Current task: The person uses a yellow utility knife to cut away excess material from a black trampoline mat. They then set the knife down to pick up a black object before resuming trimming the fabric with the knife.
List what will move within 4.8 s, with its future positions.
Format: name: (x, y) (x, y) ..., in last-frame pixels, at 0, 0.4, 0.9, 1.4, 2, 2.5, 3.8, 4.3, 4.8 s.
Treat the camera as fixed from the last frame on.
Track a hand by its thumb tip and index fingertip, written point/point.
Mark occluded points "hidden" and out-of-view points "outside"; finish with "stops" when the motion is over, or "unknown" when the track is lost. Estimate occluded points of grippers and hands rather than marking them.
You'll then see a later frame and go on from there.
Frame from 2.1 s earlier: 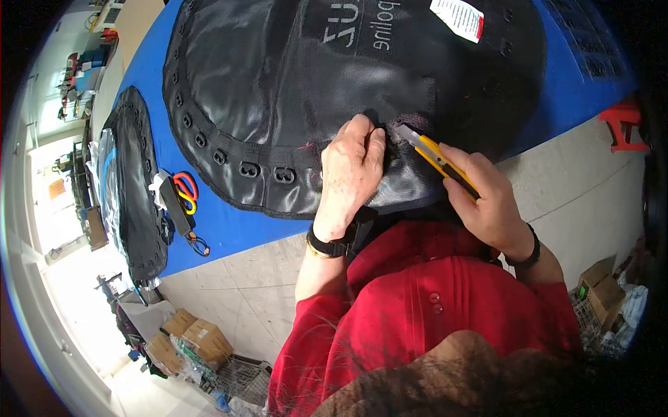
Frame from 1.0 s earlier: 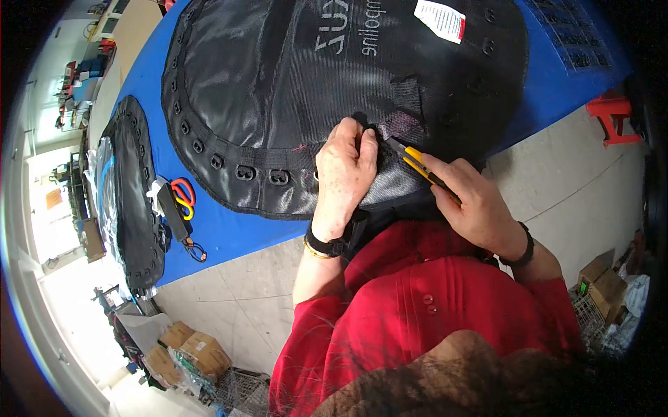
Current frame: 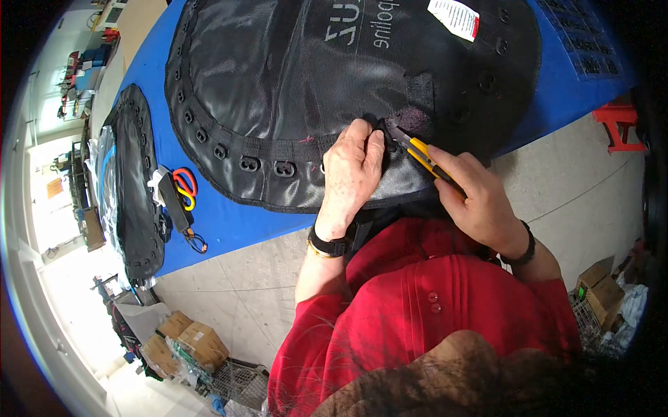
yellow utility knife: (426, 158) (429, 169) (433, 169) (420, 146) (422, 140) (423, 139) (418, 148) (421, 152) (427, 164)
left hand: (377, 132)/(369, 140) (376, 133)/(368, 143) (377, 131)/(368, 137) (371, 133)/(369, 134) (364, 137)/(364, 126) (388, 134)/(360, 137) (371, 141)/(364, 146) stops
right hand: (443, 184)/(432, 149) (446, 195)/(435, 160) (448, 192)/(441, 157) (437, 170)/(426, 132) (436, 162)/(431, 126) (435, 164)/(430, 129) (434, 172)/(425, 134) (436, 174)/(423, 138) (445, 185)/(432, 149)

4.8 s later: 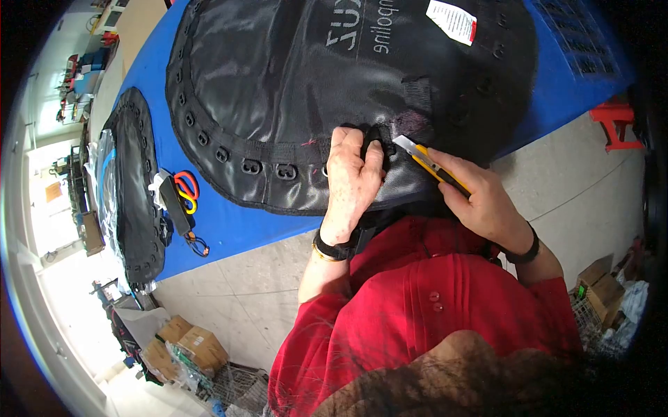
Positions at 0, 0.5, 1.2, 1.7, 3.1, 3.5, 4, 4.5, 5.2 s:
yellow utility knife: (429, 164) (432, 164) (421, 143) (427, 151) (437, 160) (432, 163) (429, 163) (418, 158) (422, 170)
left hand: (373, 142)/(365, 150) (374, 142)/(364, 143) (371, 139)/(365, 143) (371, 141)/(364, 144) (375, 145)/(364, 139) (374, 143)/(369, 144) (370, 142)/(367, 135) (373, 143)/(370, 140) (372, 144)/(367, 140)
right hand: (446, 185)/(433, 149) (449, 185)/(438, 152) (436, 164)/(424, 131) (441, 169)/(425, 137) (451, 180)/(441, 146) (444, 185)/(438, 150) (439, 184)/(434, 149) (426, 178)/(421, 144) (431, 189)/(423, 157)

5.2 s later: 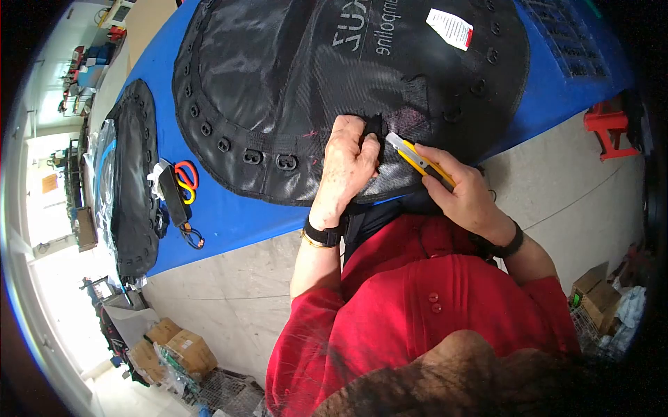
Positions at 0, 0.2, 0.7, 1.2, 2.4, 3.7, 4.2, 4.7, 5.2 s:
yellow utility knife: (419, 160) (428, 153) (430, 148) (420, 146) (412, 143) (428, 153) (412, 139) (413, 153) (433, 149)
left hand: (371, 136)/(366, 133) (384, 141)/(367, 135) (388, 136)/(373, 139) (379, 132)/(369, 135) (378, 128)/(374, 131) (378, 124)/(371, 129) (375, 124)/(371, 130) (375, 123)/(371, 131) (394, 131)/(369, 133)
right hand: (428, 178)/(420, 147) (437, 172)/(432, 141) (440, 169)/(435, 137) (432, 169)/(427, 133) (423, 162)/(416, 130) (439, 174)/(432, 142) (424, 159)/(416, 124) (426, 172)/(416, 138) (444, 168)/(439, 136)

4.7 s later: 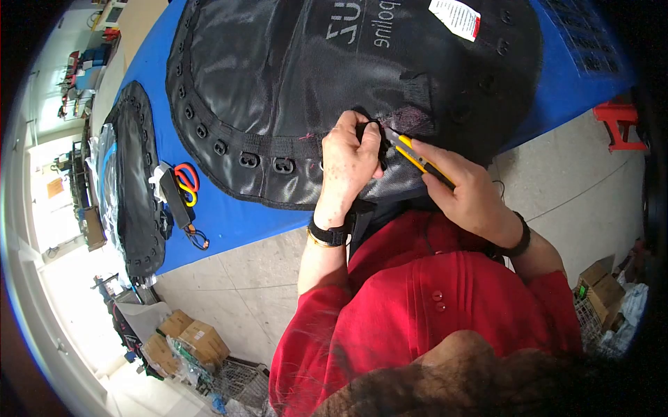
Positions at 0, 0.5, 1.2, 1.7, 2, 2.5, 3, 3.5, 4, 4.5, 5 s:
yellow utility knife: (415, 156) (437, 151) (424, 161) (416, 161) (413, 169) (418, 175) (419, 172) (411, 144) (410, 162) (450, 134) (452, 125)
left hand: (374, 123)/(371, 130) (395, 132)/(369, 133) (374, 137)/(367, 146) (375, 137)/(367, 146) (375, 138)/(366, 145) (380, 135)/(370, 144) (375, 126)/(370, 132) (374, 127)/(371, 133) (373, 127)/(370, 132) (380, 127)/(365, 131) (380, 125)/(369, 137)
right hand: (429, 176)/(419, 140) (449, 171)/(444, 138) (438, 184)/(430, 149) (428, 182)/(420, 147) (424, 190)/(415, 154) (429, 193)/(420, 160) (432, 194)/(422, 159) (425, 167)/(416, 129) (423, 184)/(412, 147) (461, 156)/(454, 122) (464, 147)/(462, 111)

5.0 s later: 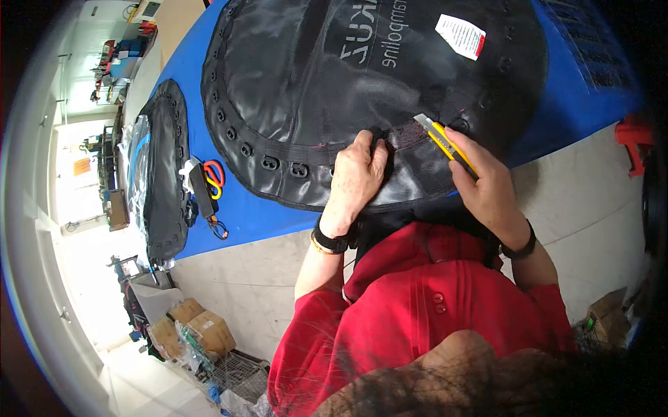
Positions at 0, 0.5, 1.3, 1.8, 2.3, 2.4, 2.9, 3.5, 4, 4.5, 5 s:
yellow utility knife: (444, 143) (459, 134) (421, 151) (426, 162) (433, 157) (429, 152) (427, 162) (429, 152) (436, 126) (411, 144) (427, 164)
round black trampoline mat with logo: (359, 91) (368, 80) (363, 84) stops
left hand: (381, 141)/(372, 151) (402, 125)/(393, 125) (392, 130)/(386, 127) (391, 131)/(388, 128) (388, 133)/(385, 129) (388, 133)/(385, 129) (391, 132)/(388, 128) (386, 135)/(383, 132) stops
right hand: (455, 164)/(452, 130) (469, 158)/(469, 119) (434, 173)/(429, 139) (439, 182)/(428, 148) (445, 177)/(440, 145) (441, 172)/(436, 140) (442, 184)/(430, 152) (443, 170)/(434, 140) (446, 146)/(442, 114) (426, 166)/(414, 133) (441, 185)/(427, 153)

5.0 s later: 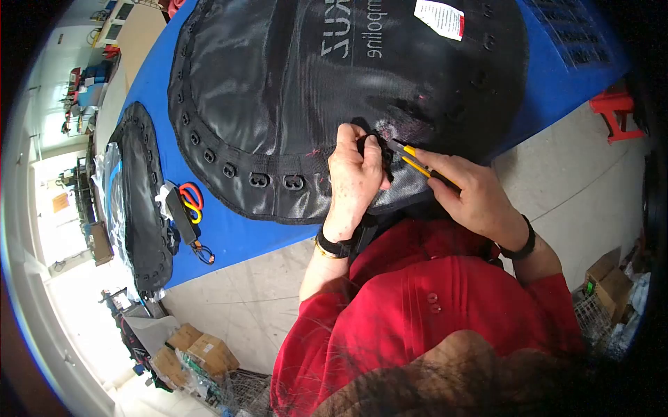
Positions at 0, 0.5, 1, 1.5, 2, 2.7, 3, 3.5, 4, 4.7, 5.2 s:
yellow utility knife: (420, 163) (423, 151) (421, 151) (418, 164) (411, 173) (414, 179) (418, 172) (407, 153) (412, 174) (437, 154) (445, 128)
round black trampoline mat with logo: (341, 91) (340, 93) (338, 94) (339, 94) (336, 96) (338, 96) (337, 95) (338, 93) (338, 94) (358, 47) (352, 44)
left hand: (373, 136)/(367, 138) (382, 134)/(369, 129) (378, 149)/(364, 141) (374, 148)/(371, 149) (373, 148)/(369, 151) (377, 137)/(369, 142) (370, 139)/(367, 147) (370, 139)/(367, 146) (368, 138)/(366, 145) stops
right hand: (436, 182)/(419, 152) (436, 168)/(427, 138) (436, 168)/(424, 139) (428, 181)/(419, 150) (423, 197)/(412, 161) (428, 198)/(419, 168) (432, 190)/(422, 158) (415, 171)/(407, 138) (425, 195)/(411, 163) (440, 177)/(432, 139) (452, 153)/(442, 116)

